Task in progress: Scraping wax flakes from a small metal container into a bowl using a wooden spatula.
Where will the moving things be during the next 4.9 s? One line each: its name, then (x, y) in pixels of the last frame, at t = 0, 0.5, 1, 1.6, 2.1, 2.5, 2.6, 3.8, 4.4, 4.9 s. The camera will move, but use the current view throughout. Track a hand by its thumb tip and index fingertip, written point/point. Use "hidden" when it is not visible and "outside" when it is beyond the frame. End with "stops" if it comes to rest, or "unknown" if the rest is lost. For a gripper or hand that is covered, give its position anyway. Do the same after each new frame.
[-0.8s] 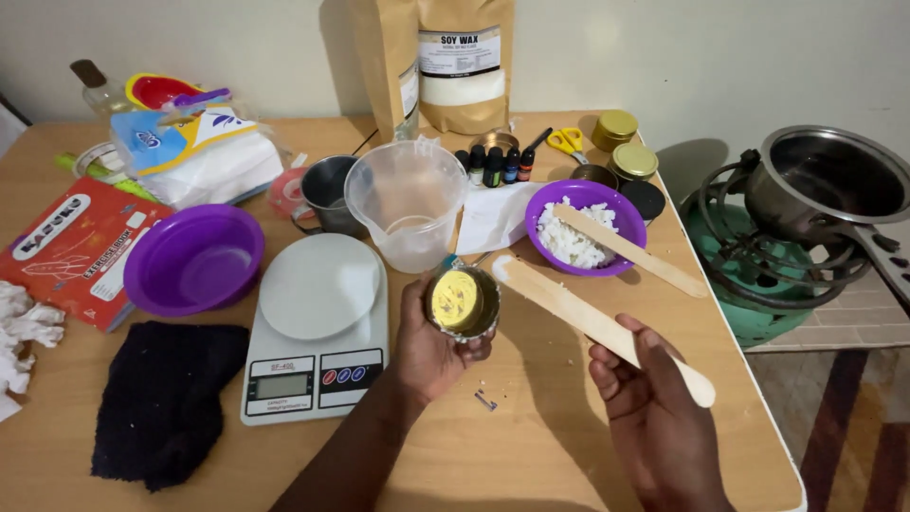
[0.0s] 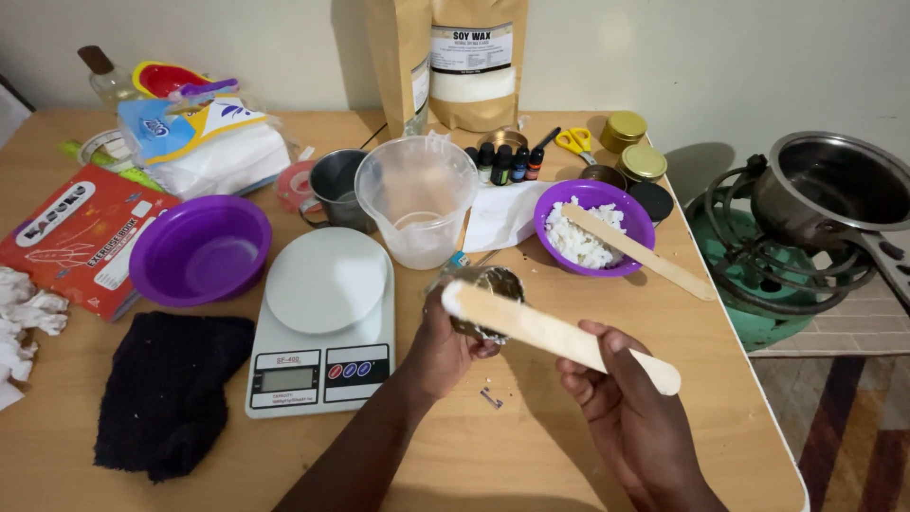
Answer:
small gold metal tin: (488, 302) (480, 320) (475, 312) (460, 271) (486, 281) (537, 319) (528, 317) (549, 297) stops
flat wooden spatula: (560, 337) (636, 317) (618, 327) (580, 331) (565, 292) (645, 247) (643, 252) (577, 301) (558, 291) (559, 288)
flat wooden spatula: (638, 252) (638, 252) (638, 252) (638, 252) (638, 252) hidden hidden (621, 230) (623, 264) (626, 251)
left hand: (449, 274)/(496, 288) (461, 280)/(508, 313) (447, 272)/(493, 299) (423, 268)/(463, 250) (499, 309)/(452, 269) (536, 350)/(506, 287) (526, 348)/(502, 286) (581, 296)/(596, 295) (560, 291)/(578, 280) (562, 286)/(580, 277)
right hand: (613, 339)/(588, 329) (692, 311)/(661, 301) (653, 327)/(625, 317) (624, 339)/(595, 322) (623, 319)/(596, 307) (680, 248)/(659, 238) (681, 250)/(657, 242) (662, 272)/(639, 241) (664, 304)/(630, 268) (658, 286)/(632, 260)

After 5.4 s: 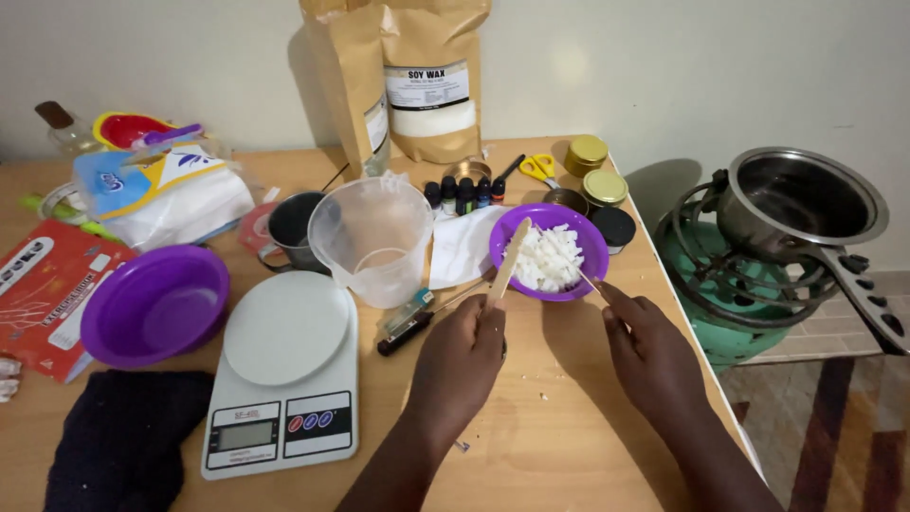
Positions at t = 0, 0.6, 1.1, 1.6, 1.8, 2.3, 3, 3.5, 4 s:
small gold metal tin: (476, 359) (476, 359) (476, 359) (476, 359) (476, 359) (476, 359) (482, 366) (513, 381) (504, 391)
flat wooden spatula: (499, 284) (491, 278) (510, 281) (516, 292) (519, 289) (466, 254) (473, 271) (433, 329) (444, 322)
flat wooden spatula: (594, 287) (545, 298) (597, 282) (589, 296) (591, 266) (574, 279) stops
left hand: (500, 307)/(504, 310) (486, 307)/(471, 278) (501, 309)/(494, 302) (502, 306)/(516, 322) (503, 308)/(519, 324) (460, 278)/(477, 286) (465, 320)/(482, 316) (431, 364)/(423, 366) (486, 410)/(474, 331)
right hand: (611, 315)/(598, 285) (582, 337)/(560, 303) (611, 306)/(602, 277) (596, 318)/(584, 286) (617, 299)/(605, 275) (609, 266)/(628, 257) (458, 382)/(490, 299) (494, 402)/(524, 306) (489, 417)/(524, 324)

